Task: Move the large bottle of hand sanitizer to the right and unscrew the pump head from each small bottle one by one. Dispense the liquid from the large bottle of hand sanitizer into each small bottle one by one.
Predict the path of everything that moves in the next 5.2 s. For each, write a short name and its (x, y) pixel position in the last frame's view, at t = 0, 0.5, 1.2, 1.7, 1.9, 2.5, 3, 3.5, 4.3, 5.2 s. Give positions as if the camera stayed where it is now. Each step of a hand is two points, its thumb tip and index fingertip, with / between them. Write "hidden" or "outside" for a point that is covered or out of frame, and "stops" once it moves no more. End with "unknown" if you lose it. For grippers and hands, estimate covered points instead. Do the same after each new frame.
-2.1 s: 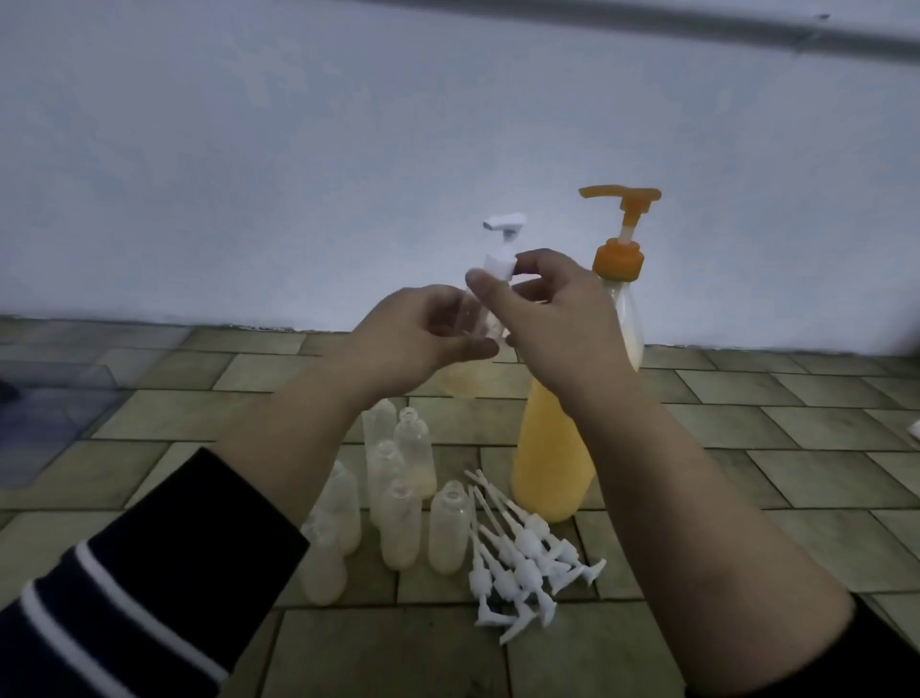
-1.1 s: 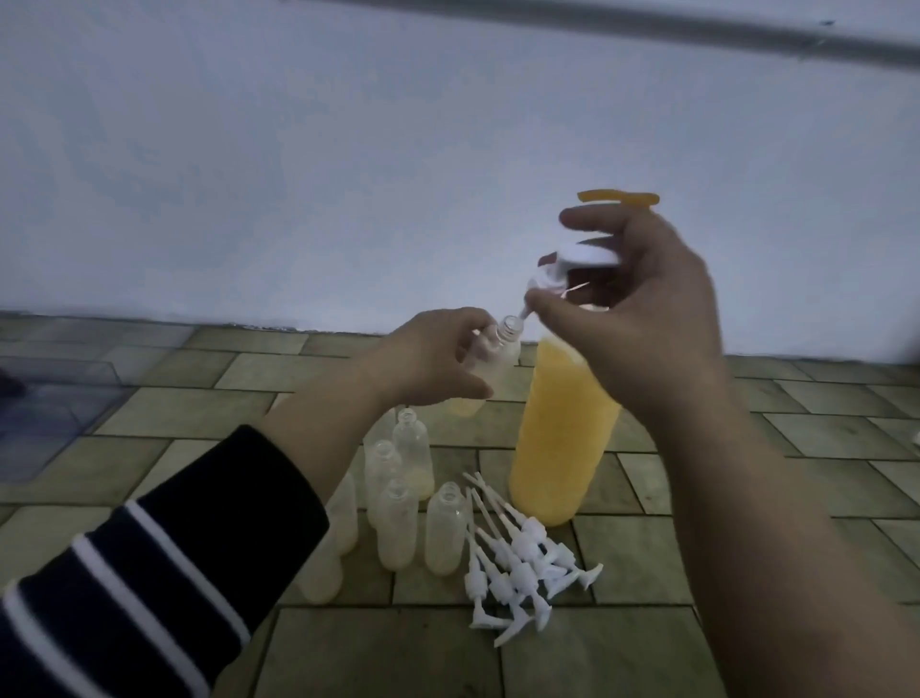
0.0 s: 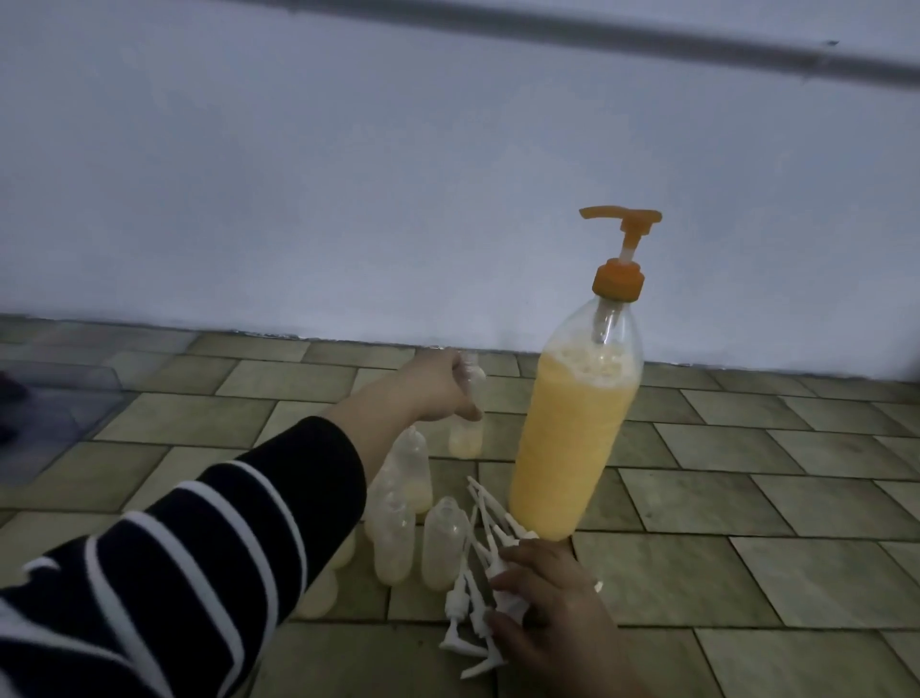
small clear plastic bottle: (467, 410) (483, 348) (539, 287) (536, 284) (542, 267) (529, 285) (537, 279) (540, 279) (550, 254) (554, 257)
left hand: (485, 416)/(471, 382) (512, 347)/(495, 312) (576, 277)/(554, 239) (572, 283)/(549, 233) (579, 263)/(554, 210) (569, 292)/(548, 233) (574, 284)/(554, 227) (578, 287)/(560, 234) (589, 262)/(573, 206) (588, 261)/(571, 216)
right hand: (486, 619)/(488, 590) (745, 281)/(724, 242) (605, 140)/(566, 214) (597, 178)/(560, 233) (612, 150)/(565, 206) (599, 197)/(576, 261) (597, 196)/(580, 262) (607, 191)/(586, 267) (624, 165)/(596, 240) (612, 160)/(595, 221)

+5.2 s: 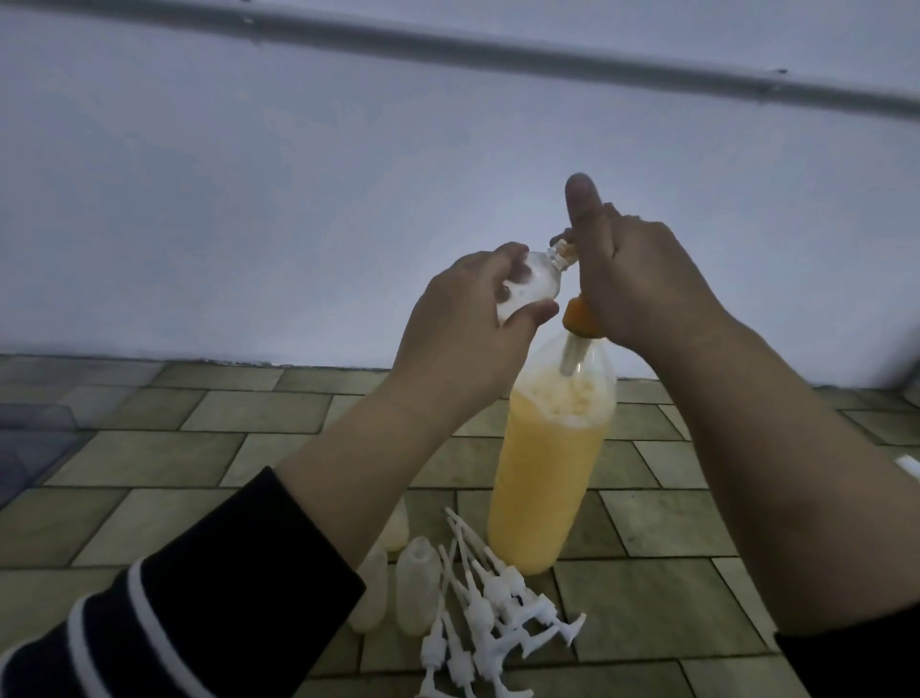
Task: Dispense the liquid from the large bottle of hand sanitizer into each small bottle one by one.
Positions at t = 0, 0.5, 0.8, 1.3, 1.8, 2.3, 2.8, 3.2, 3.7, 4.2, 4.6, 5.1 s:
small clear plastic bottle: (520, 291) (518, 290) (516, 308) (519, 309) (520, 306) (461, 414) (433, 466) (434, 470) stops
small clear plastic bottle: (395, 525) (395, 525) (395, 525) (395, 525) (395, 525) (395, 525) (395, 525) (395, 525) (398, 509) (414, 482) (416, 373) (510, 299)
left hand: (552, 297)/(535, 250) (553, 296)/(534, 245) (549, 316)/(532, 263) (552, 317)/(535, 263) (561, 311)/(538, 261) (493, 404)/(471, 381) (448, 472)/(438, 435) (452, 461)/(418, 429) (392, 505)/(405, 453) (402, 478)/(409, 444) (435, 346)/(415, 324) (535, 287)/(520, 269)
right hand: (571, 196)/(561, 252) (568, 196)/(565, 275) (558, 226)/(559, 314) (567, 223)/(555, 303) (565, 210)/(565, 303) (572, 187)/(553, 250) (564, 192)/(577, 279) (563, 193)/(567, 277) (573, 194)/(564, 282) (571, 204)/(555, 243) (568, 251)/(575, 211) (582, 265)/(578, 210)

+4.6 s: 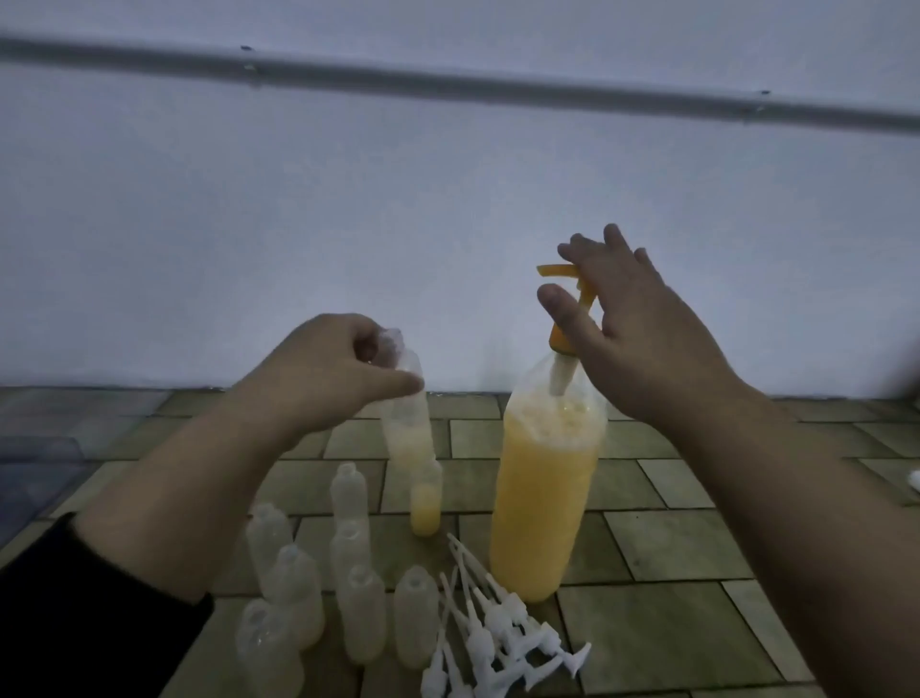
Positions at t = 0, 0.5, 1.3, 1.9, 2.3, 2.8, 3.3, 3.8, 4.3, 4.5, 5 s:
small clear plastic bottle: (402, 403) (491, 329) (501, 323) (490, 326) (499, 324) (498, 325) (500, 329) (502, 330) (508, 329) (512, 314) (512, 319)
left hand: (425, 373)/(407, 351) (520, 313)/(507, 295) (524, 335)/(503, 267) (520, 340)/(506, 269) (523, 337)/(513, 269) (520, 339)/(515, 272) (520, 340)/(513, 272) (520, 341)/(514, 275) (525, 342)/(519, 277) (531, 326)/(523, 255) (530, 333)/(522, 264)
right hand: (548, 279)/(558, 237) (561, 293)/(560, 237) (560, 290)/(549, 264) (551, 292)/(544, 274) (556, 297)/(555, 273) (554, 295)/(545, 284) (558, 293)/(540, 287) (564, 293)/(540, 292) (569, 292)/(540, 295) (579, 273)/(547, 268) (581, 278)/(546, 280)

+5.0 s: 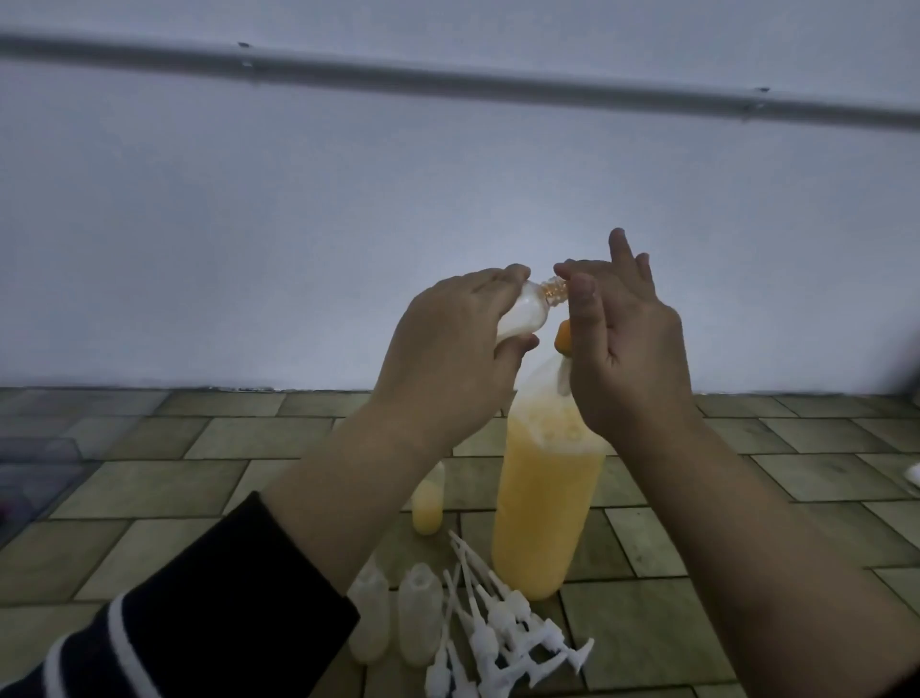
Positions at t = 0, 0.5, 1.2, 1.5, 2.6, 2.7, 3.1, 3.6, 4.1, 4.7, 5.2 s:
small clear plastic bottle: (516, 315) (520, 315) (500, 330) (509, 336) (406, 524) (408, 524) (399, 527) stops
small clear plastic bottle: hidden hidden hidden hidden hidden hidden (353, 495) (357, 497) (364, 370) (499, 326) (507, 309)
left hand: (533, 329)/(525, 260) (535, 327)/(529, 258) (531, 337)/(524, 271) (540, 339)/(531, 273) (419, 520)/(425, 476) (413, 521)/(422, 479) (368, 430)/(377, 412) (365, 508)/(366, 467) (384, 349)/(361, 331) (521, 334)/(508, 296) (531, 320)/(512, 250)
right hand: (585, 273)/(548, 276) (597, 272)/(554, 279) (576, 280)/(536, 292) (591, 285)/(551, 296) (589, 251)/(550, 269) (589, 249)/(547, 261) (581, 250)/(544, 264) (581, 248)/(546, 259) (580, 306)/(578, 245) (557, 320)/(571, 237) (546, 320)/(574, 251)

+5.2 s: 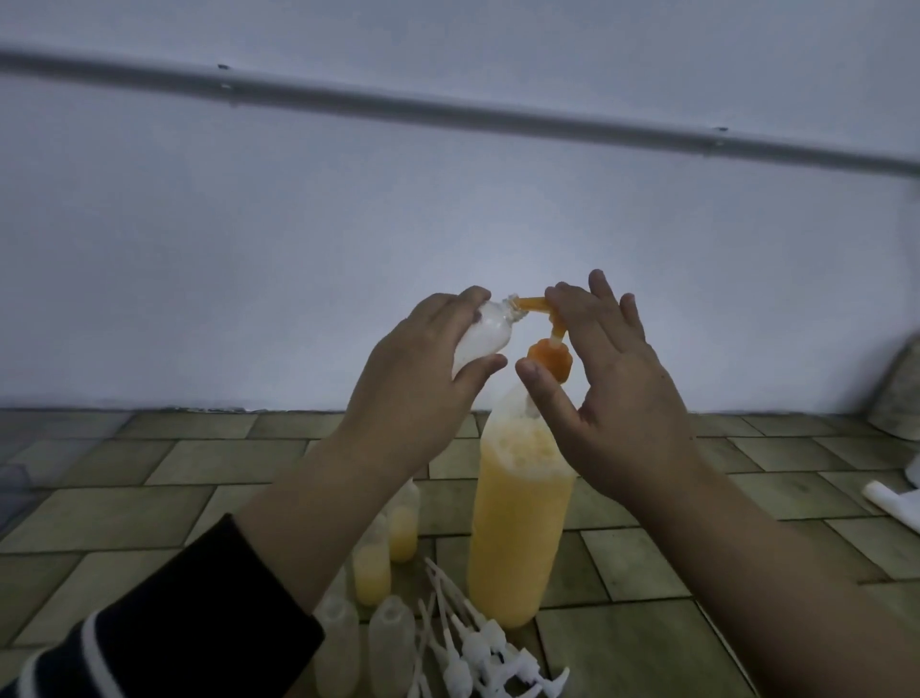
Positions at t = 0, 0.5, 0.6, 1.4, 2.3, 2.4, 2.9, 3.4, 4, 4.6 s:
left hand: (503, 348)/(485, 278) (500, 340)/(493, 271) (499, 346)/(492, 277) (500, 346)/(495, 279) (497, 363)/(494, 296) (501, 351)/(497, 285) (499, 355)/(499, 291) (499, 351)/(499, 286) (505, 360)/(505, 293) (503, 366)/(504, 303)
right hand: (517, 350)/(545, 281) (518, 333)/(531, 287) (520, 339)/(535, 296) (532, 330)/(535, 292) (537, 337)/(530, 310) (548, 322)/(535, 299) (548, 329)/(536, 299) (543, 328)/(539, 295) (557, 337)/(544, 303) (552, 350)/(544, 311)

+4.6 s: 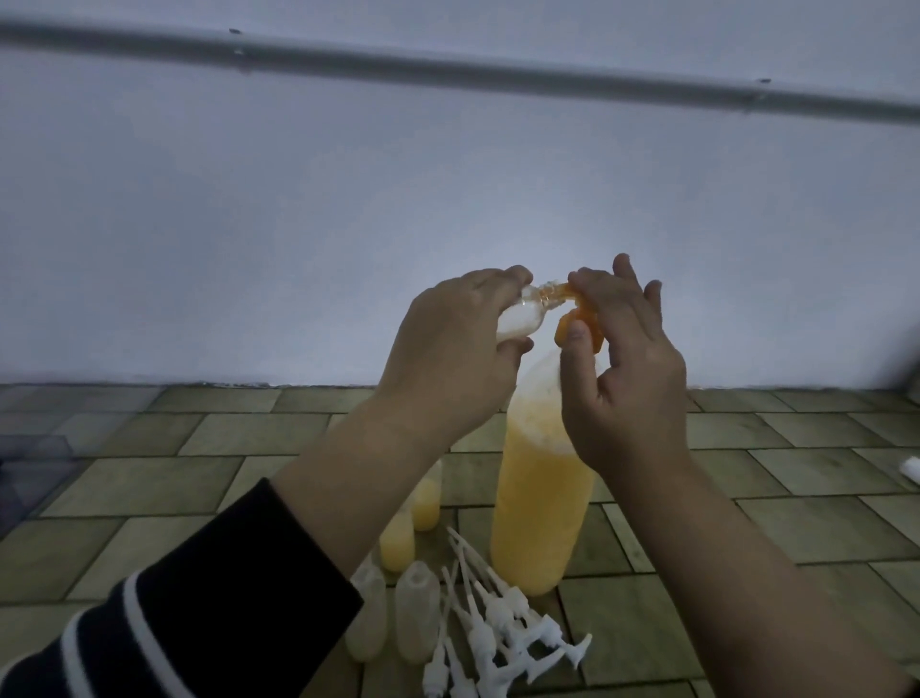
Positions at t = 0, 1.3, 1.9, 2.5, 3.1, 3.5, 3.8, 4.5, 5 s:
small clear plastic bottle: (515, 317) (494, 299) (359, 460) (366, 491) (366, 491) (366, 491) (366, 491) hidden hidden
small clear plastic bottle: hidden hidden hidden (270, 542) (270, 542) (264, 543) (192, 434) (480, 315) (498, 308)
left hand: (529, 335)/(530, 270) (526, 324)/(523, 259) (381, 458)/(371, 438) (356, 485)/(359, 428) (252, 590)/(256, 505) (263, 573)/(269, 534) (212, 447)/(196, 414) (502, 332)/(481, 268) (492, 327)/(493, 255)
right hand: (582, 316)/(572, 277) (571, 294)/(571, 257) (564, 308)/(579, 245) (572, 309)/(584, 246) (574, 313)/(580, 251) (570, 317)/(575, 252) (560, 304)/(574, 221) (533, 328)/(571, 227) (536, 322)/(556, 267)

